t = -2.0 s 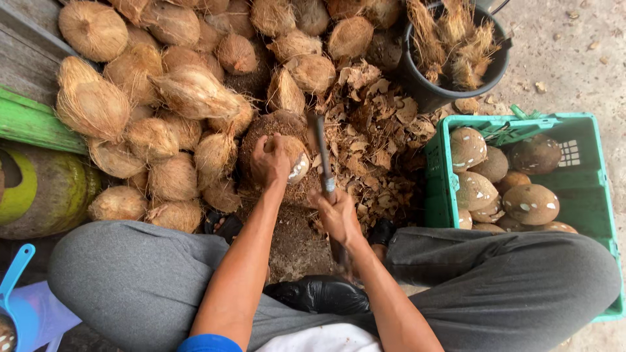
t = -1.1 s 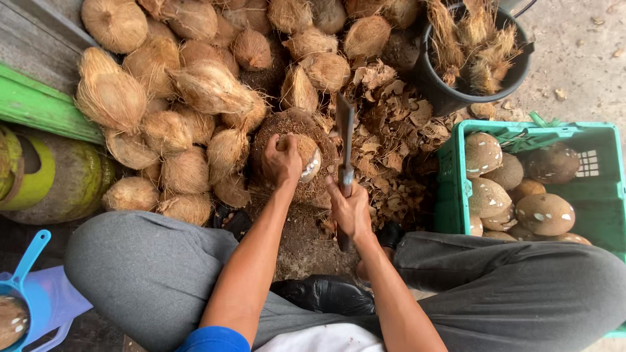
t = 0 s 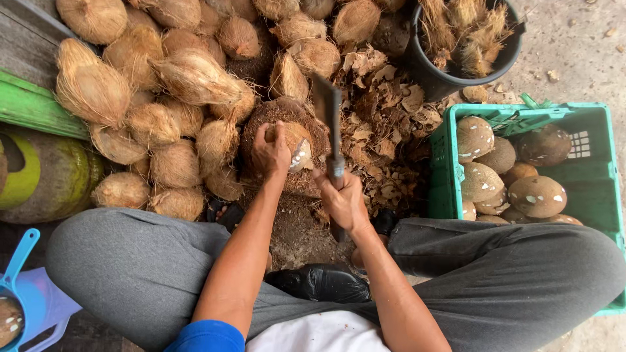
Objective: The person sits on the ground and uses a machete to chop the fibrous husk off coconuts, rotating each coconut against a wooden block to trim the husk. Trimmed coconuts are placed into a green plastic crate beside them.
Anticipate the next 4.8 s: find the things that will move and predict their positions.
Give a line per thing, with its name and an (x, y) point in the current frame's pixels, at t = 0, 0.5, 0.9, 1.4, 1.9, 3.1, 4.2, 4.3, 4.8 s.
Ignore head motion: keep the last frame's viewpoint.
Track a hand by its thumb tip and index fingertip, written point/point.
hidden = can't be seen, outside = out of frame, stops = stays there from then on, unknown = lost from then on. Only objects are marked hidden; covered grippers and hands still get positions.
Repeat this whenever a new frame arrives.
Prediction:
machete with wooden handle: (335, 164) (327, 180) (333, 174) (329, 178) (330, 171) (330, 175) (332, 168) (332, 170) (326, 178)
left hand: (279, 122)/(268, 124) (285, 130)/(272, 132) (281, 129)/(267, 133) (279, 121)/(276, 131) stops
right hand: (318, 179)/(327, 197) (317, 184)/(318, 193) (315, 178)/(327, 198) (316, 187)/(319, 193) (317, 180)/(329, 195) (318, 182)/(325, 195) (313, 177)/(321, 194) (316, 174)/(322, 193) (313, 186)/(314, 196)

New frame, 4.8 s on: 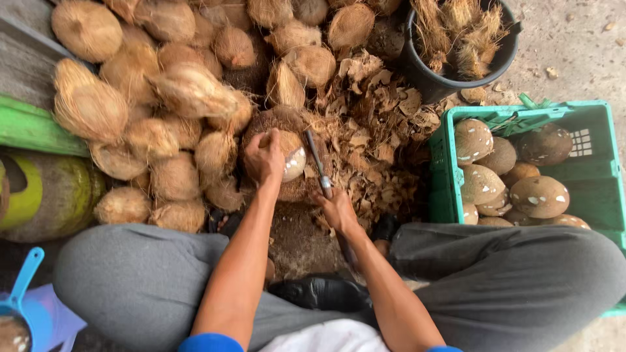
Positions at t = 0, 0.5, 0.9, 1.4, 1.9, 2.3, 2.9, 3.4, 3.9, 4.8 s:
machete with wooden handle: (326, 185) (336, 176) (331, 178) (323, 186) (328, 180) (326, 183) (324, 184) (321, 189) (321, 182) (325, 176)
left hand: (276, 131)/(275, 141) (277, 134)/(276, 143) (279, 132)/(274, 141) (282, 134)/(263, 136) (279, 133)/(270, 144) (282, 133)/(264, 137) (278, 134)/(268, 142) (273, 135)/(259, 143) (278, 130)/(271, 136) (276, 136)/(271, 144)
right hand: (313, 193)/(314, 203) (320, 184)/(326, 203) (314, 183)/(323, 199) (312, 196)/(314, 199) (316, 186)/(326, 193) (318, 188)/(317, 193) (310, 193)/(319, 204) (309, 199)/(313, 209) (308, 190)/(322, 205) (310, 184)/(322, 201)

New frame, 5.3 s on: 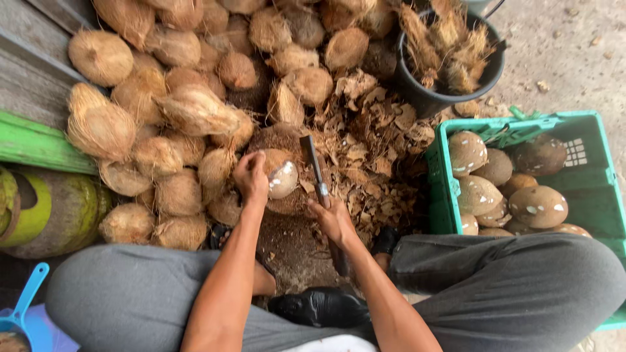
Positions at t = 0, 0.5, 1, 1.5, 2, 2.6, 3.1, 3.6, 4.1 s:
machete with wooden handle: (323, 192) (326, 196) (324, 189) (325, 189) (321, 197) (327, 187) (329, 179) (320, 196) (328, 185)
left hand: (261, 152)/(264, 156) (277, 146)/(263, 149) (273, 148)/(262, 151) (273, 149)/(262, 154) (280, 145)/(271, 149) (272, 143)/(275, 150) (274, 142)/(270, 147) (275, 147)/(277, 154) (257, 158)/(260, 157)

